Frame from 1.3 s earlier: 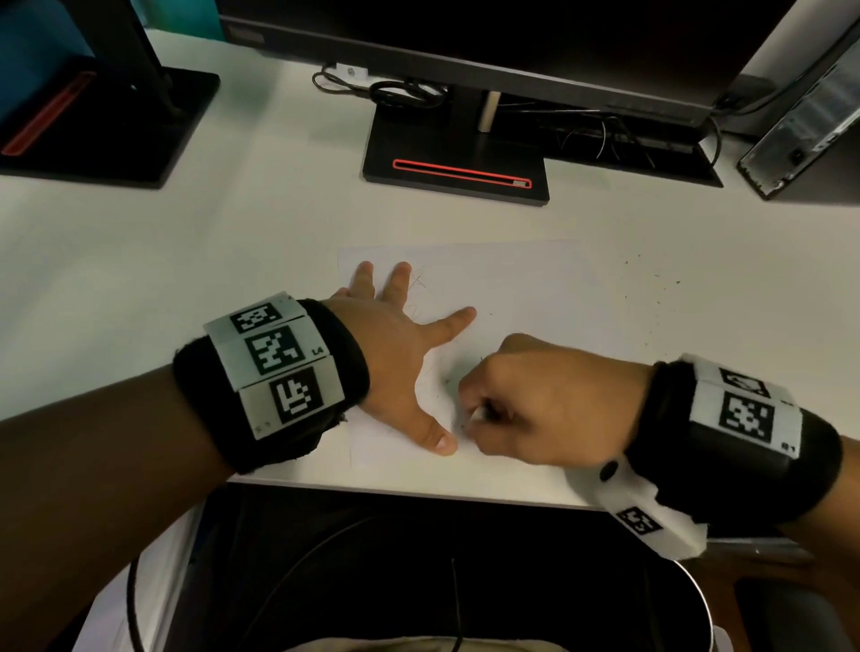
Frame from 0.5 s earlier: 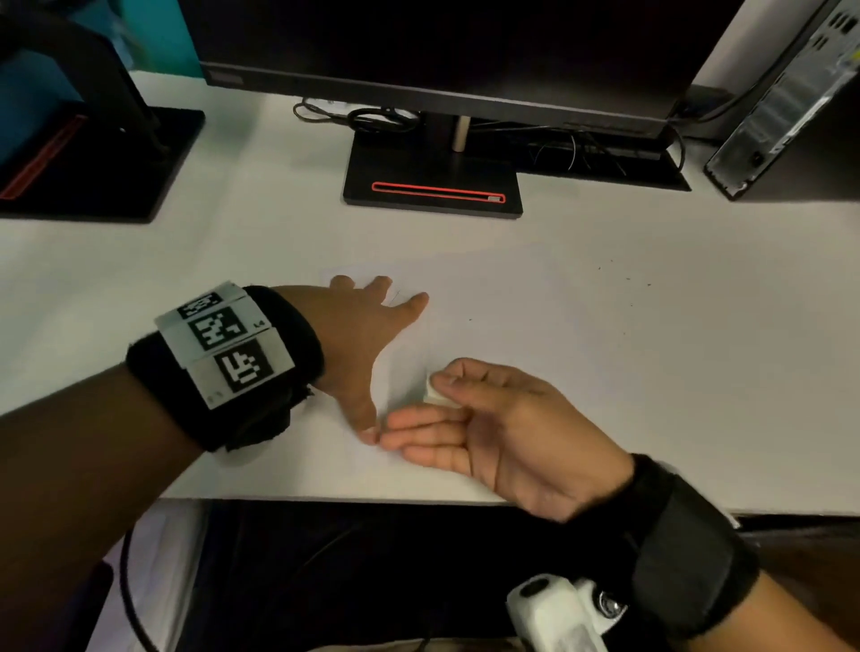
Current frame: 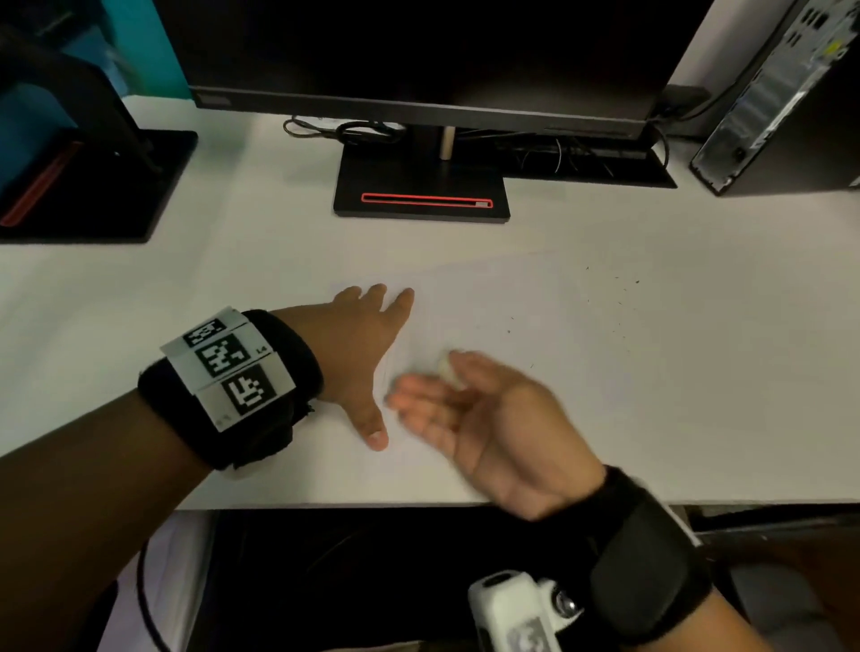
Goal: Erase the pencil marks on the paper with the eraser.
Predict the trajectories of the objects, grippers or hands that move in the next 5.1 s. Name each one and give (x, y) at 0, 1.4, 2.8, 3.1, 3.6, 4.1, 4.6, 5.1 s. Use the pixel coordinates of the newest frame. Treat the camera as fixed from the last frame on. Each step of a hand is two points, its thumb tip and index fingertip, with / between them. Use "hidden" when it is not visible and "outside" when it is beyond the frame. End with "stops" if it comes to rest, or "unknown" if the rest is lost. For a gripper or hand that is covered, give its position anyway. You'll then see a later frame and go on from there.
small white eraser: (449, 367) (517, 306) hidden hidden hidden hidden hidden hidden
left hand: (377, 449)/(404, 288) (373, 450)/(402, 295) (412, 404)/(379, 326) (406, 393)/(370, 324) (407, 394)/(375, 310) stops
right hand: (444, 361)/(443, 366) (510, 302)/(484, 321) (464, 285)/(477, 296) (434, 284)/(460, 289) (423, 299)/(457, 301) (427, 324)/(453, 320) (419, 316)/(447, 311) (413, 312)/(443, 307)

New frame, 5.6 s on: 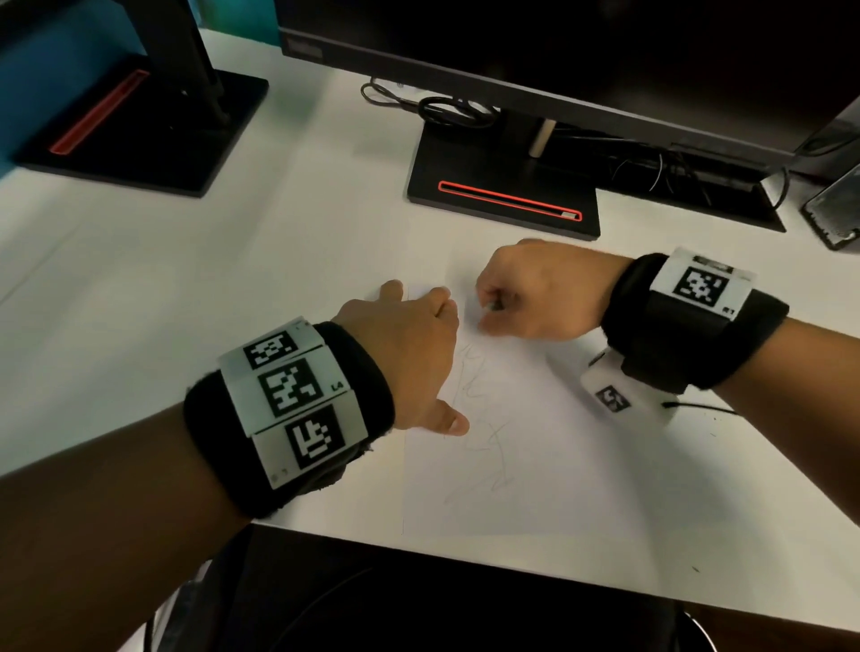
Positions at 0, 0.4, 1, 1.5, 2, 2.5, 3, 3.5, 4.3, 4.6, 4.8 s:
left hand: (463, 424)/(437, 319) (464, 421)/(442, 311) (467, 425)/(441, 291) (468, 427)/(441, 302) (472, 428)/(435, 272) (472, 428)/(436, 275) (471, 430)/(436, 275) (471, 427)/(454, 291) (470, 429)/(458, 305) (471, 429)/(459, 300) (473, 427)/(457, 294)
right hand: (479, 315)/(515, 317) (482, 304)/(521, 308) (468, 296)/(505, 304) (450, 317)/(488, 327) (434, 342)/(472, 358) (443, 317)/(488, 338) (452, 309)/(499, 330) (462, 334)/(511, 351) (451, 360)/(483, 378) (455, 361)/(491, 374) (459, 351)/(499, 363)

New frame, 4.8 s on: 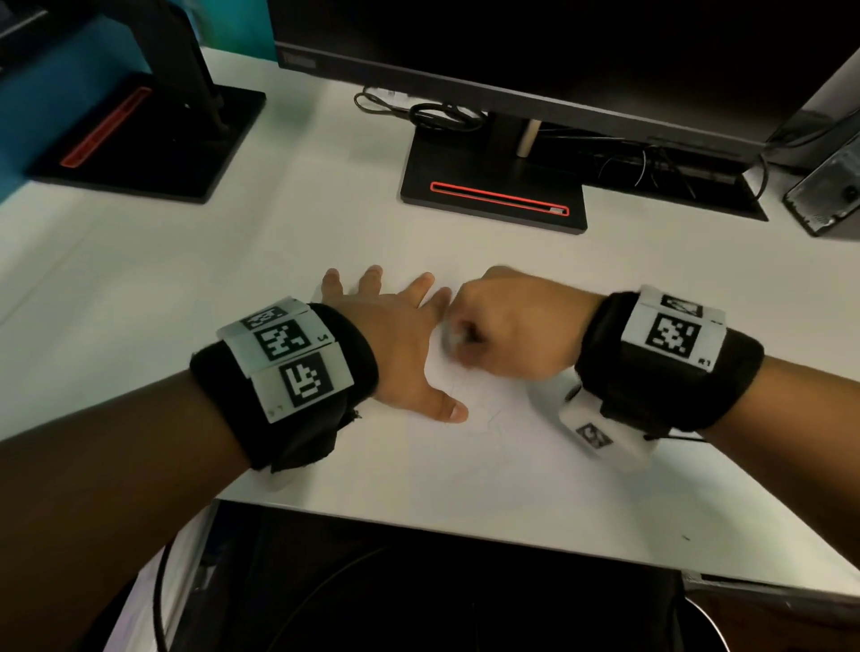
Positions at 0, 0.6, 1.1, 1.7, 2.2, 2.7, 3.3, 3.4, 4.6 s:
white paper sheet: (524, 390) (524, 390) (524, 390) (524, 390) (524, 390) (537, 388) (517, 366) (518, 359) (518, 359)
small white eraser: (460, 337) hidden hidden hidden hidden hidden (487, 351) (468, 388) (473, 376)
left hand: (469, 410)/(451, 287) (468, 411)/(447, 287) (471, 407)/(446, 286) (473, 410)/(448, 288) (472, 410)/(449, 289) (481, 396)/(484, 310) (478, 463)/(478, 317) (478, 465)/(476, 323) (480, 466)/(473, 328)
right hand: (454, 339)/(492, 348) (460, 363)/(494, 373) (476, 328)/(513, 337) (473, 336)/(515, 344) (474, 375)/(511, 382) (497, 351)/(531, 358) (486, 356)/(505, 369) (468, 386)/(483, 398) (467, 379)/(488, 391)

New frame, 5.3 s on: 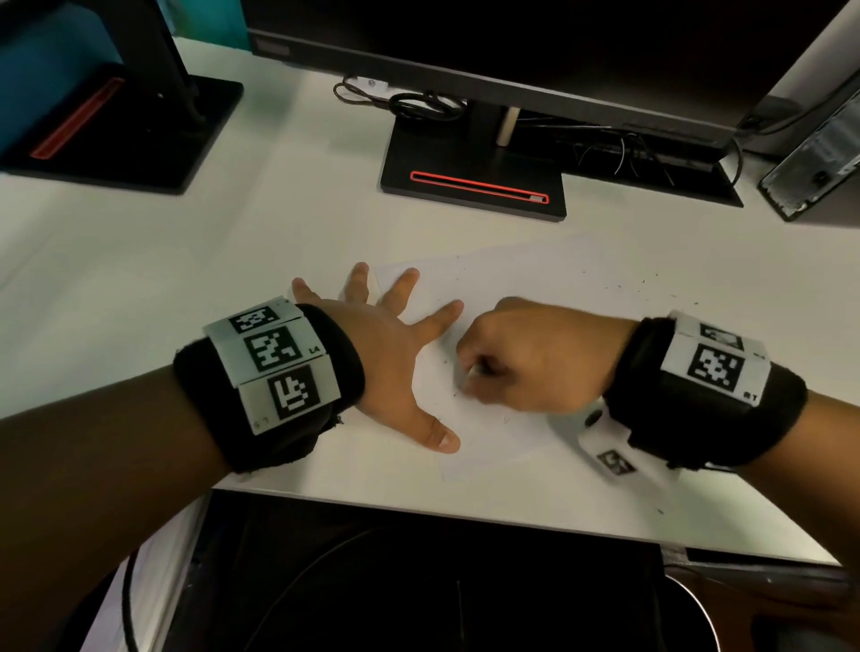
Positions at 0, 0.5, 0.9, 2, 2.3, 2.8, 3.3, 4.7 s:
white paper sheet: (492, 341) (492, 341) (492, 341) (492, 341) (492, 341) (517, 333) stops
small white eraser: (472, 371) (475, 380) (478, 387) (524, 345) (519, 354) (517, 357) (496, 412) hidden
left hand: (460, 448)/(458, 302) (463, 447)/(458, 302) (463, 447)/(458, 302) (470, 441)/(457, 297) (472, 441)/(457, 297) (473, 453)/(514, 337) (468, 455)/(518, 327) (464, 465)/(517, 325)
right hand: (465, 378)/(495, 387) (467, 363)/(502, 371) (473, 390)/(502, 399) (511, 349)/(550, 356) (513, 356)/(555, 363) (511, 359)/(538, 372) (492, 413)/(531, 429) (529, 369)/(569, 377)

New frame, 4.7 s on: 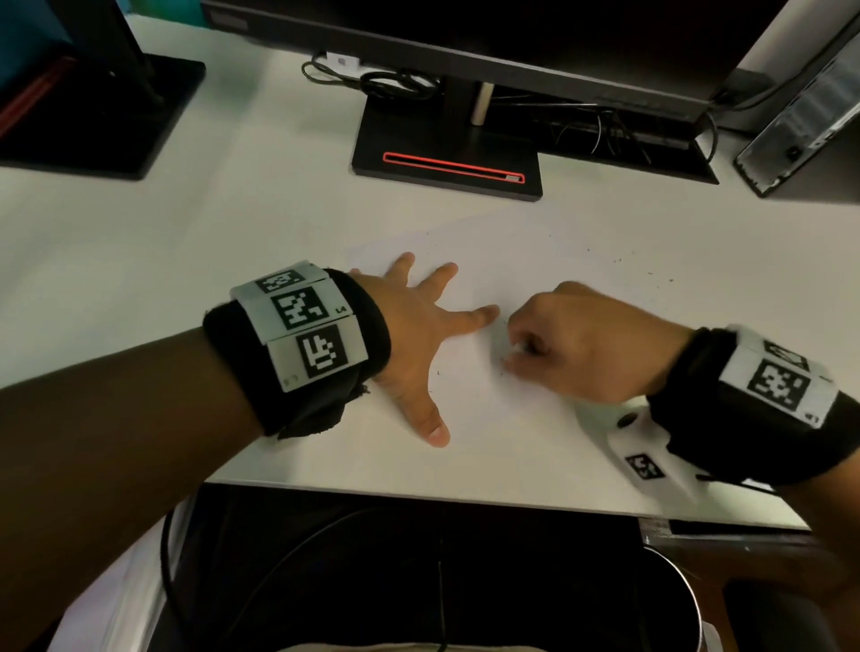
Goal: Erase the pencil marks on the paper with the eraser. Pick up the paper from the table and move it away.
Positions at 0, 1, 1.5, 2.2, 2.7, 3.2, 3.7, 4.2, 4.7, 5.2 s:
white paper sheet: (490, 319) (490, 319) (490, 319) (495, 315) (523, 280) (648, 110) (652, 110) (425, 124) (140, 233) (191, 234)
small white eraser: hidden hidden hidden (628, 317) (683, 239) (826, 135) (850, 136) (638, 48) (175, 222) (171, 233)
left hand: (440, 446)/(492, 305) (437, 449)/(490, 306) (439, 450)/(491, 310) (427, 315)/(432, 217) (461, 199)/(476, 174) (523, 58)/outside (537, 0)/outside (279, 60)/outside (23, 241)/outside (208, 198)/(165, 151)
right hand: (504, 349)/(544, 356) (513, 369)/(558, 380) (556, 339)/(600, 344) (620, 317)/(622, 342) (673, 239)/(661, 264) (835, 133)/(799, 133) (856, 135)/(827, 125) (627, 43)/(624, 97) (183, 220)/(207, 231) (387, 200)/(377, 210)

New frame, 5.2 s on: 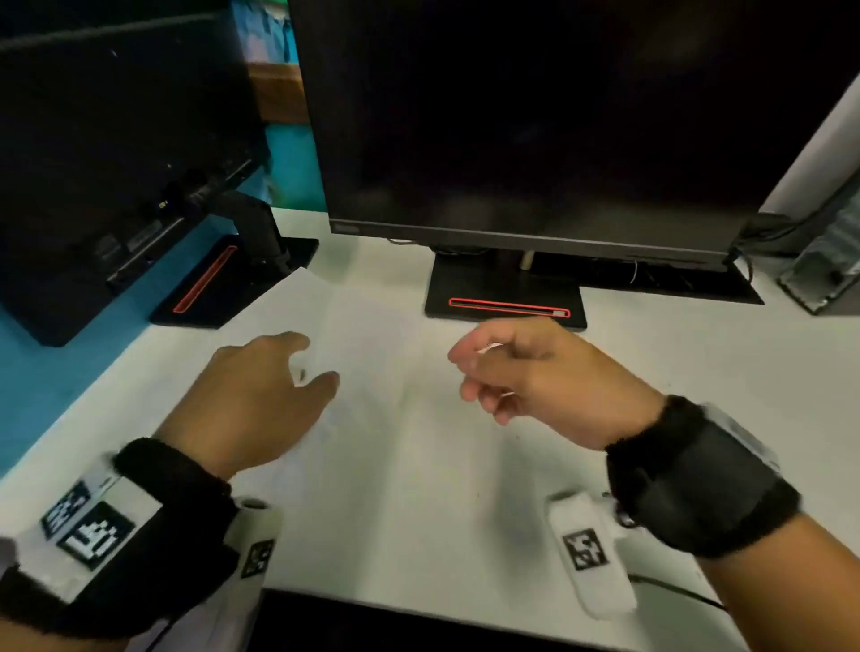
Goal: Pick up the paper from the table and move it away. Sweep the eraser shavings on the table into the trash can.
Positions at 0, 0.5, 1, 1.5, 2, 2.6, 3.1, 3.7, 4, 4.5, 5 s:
dark eraser shavings: (703, 425) (703, 425) (703, 425) (703, 425) (703, 425) (703, 425) (691, 438) (679, 452) (673, 458) (673, 458) hidden

